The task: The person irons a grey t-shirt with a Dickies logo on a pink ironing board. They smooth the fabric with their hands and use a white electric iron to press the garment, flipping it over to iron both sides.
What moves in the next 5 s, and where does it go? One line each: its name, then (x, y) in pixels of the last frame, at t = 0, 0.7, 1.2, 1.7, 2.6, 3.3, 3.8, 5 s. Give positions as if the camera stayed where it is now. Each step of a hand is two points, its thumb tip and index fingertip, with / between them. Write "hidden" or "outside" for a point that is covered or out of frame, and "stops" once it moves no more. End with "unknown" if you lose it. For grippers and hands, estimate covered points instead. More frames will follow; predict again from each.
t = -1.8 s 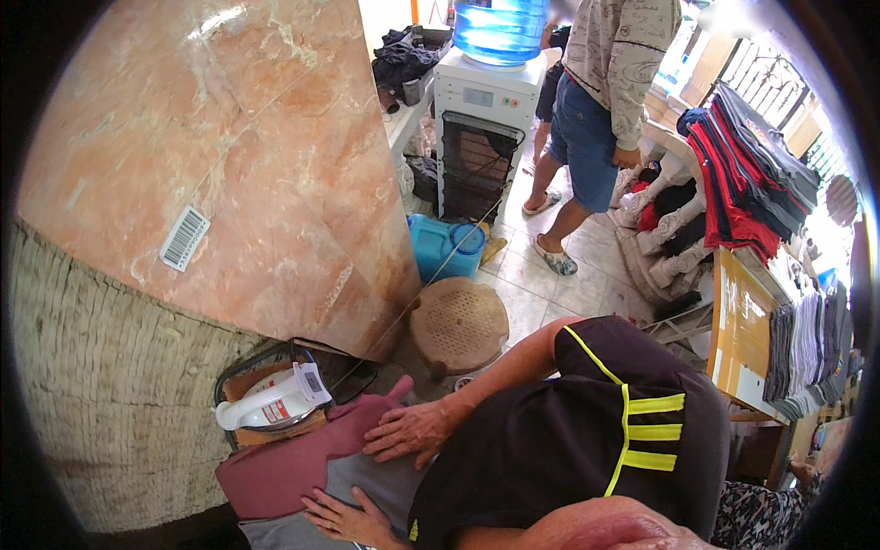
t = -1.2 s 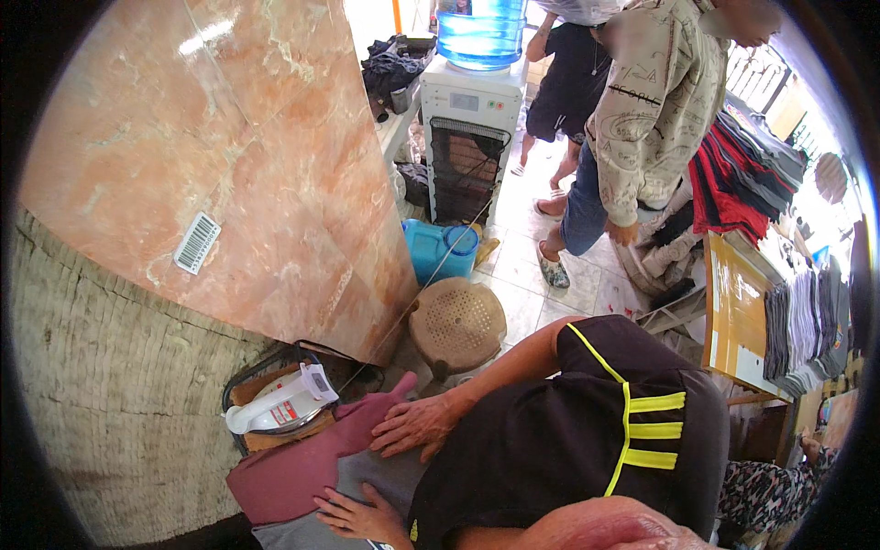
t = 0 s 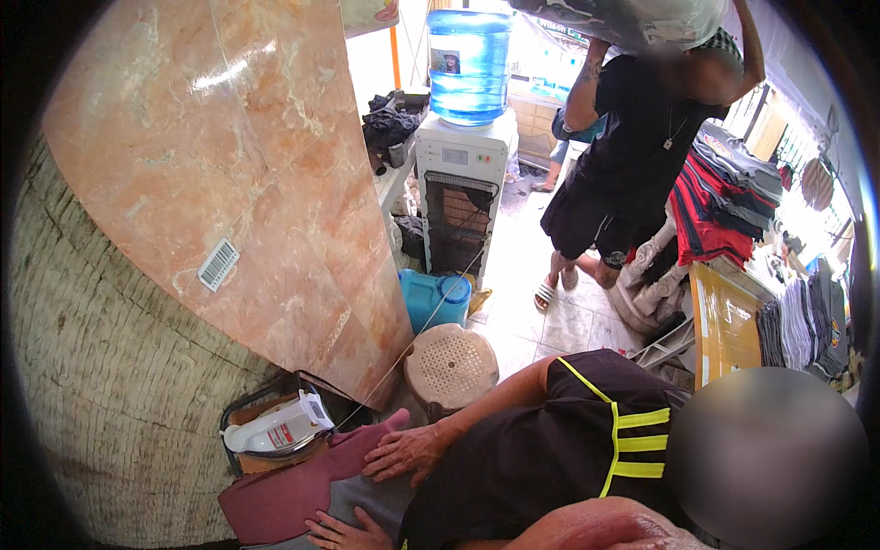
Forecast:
grey sleeveless Dickies shirt: (364, 529) outside outside outside outside outside outside outside
right hand: (415, 484)/(374, 479) (416, 491)/(375, 482) (416, 493)/(374, 485) (392, 492)/(352, 488) (347, 500)/(334, 508) (343, 502)/(327, 521) (359, 513)/(331, 526) (382, 513)/(345, 522)

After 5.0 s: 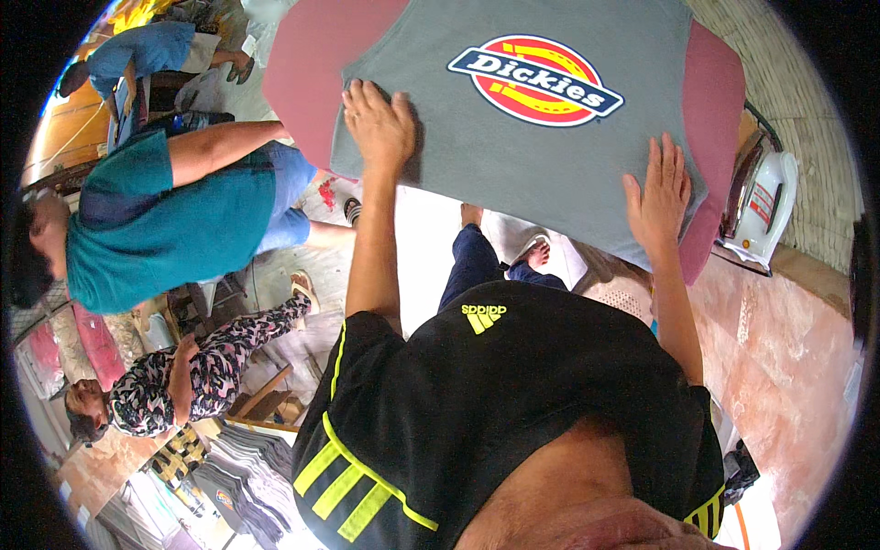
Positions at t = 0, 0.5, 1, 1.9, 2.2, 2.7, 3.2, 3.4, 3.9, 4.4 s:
grey sleeveless Dickies shirt: (523, 103) (522, 95) (513, 79) (523, 69) (527, 78) (534, 80) (542, 100) stops
left hand: (403, 95)/(368, 81) (369, 120)/(351, 115) (375, 120)/(365, 126) (431, 98)/(404, 69) (446, 94)/(423, 59) (487, 61)/(475, 25) outside unknown
right hand: (628, 175)/(655, 140) (499, 94)/(493, 59) (382, 82)/(377, 74) (402, 62)/(405, 57) (444, 70)/(435, 43) (556, 24)/(549, 9) (602, 30)/(597, 13) (638, 38)/(634, 20) (667, 38)/(671, 23) (690, 124)/(698, 127)

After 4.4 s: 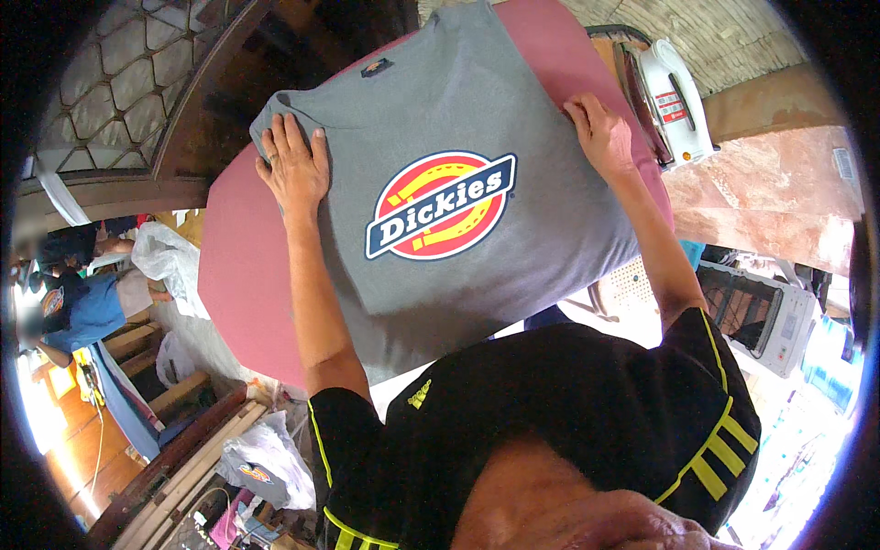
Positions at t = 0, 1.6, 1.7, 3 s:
grey sleeveless Dickies shirt: (443, 206) (457, 188) (457, 186) (438, 209)
left hand: (318, 132)/(287, 115) (282, 101)/(275, 98) (287, 98)/(277, 95) (366, 231)/(318, 225)
right hand: (567, 105)/(574, 99) (473, 4)/(480, 3) (475, 2)/(482, 0) (535, 125)/(520, 91)

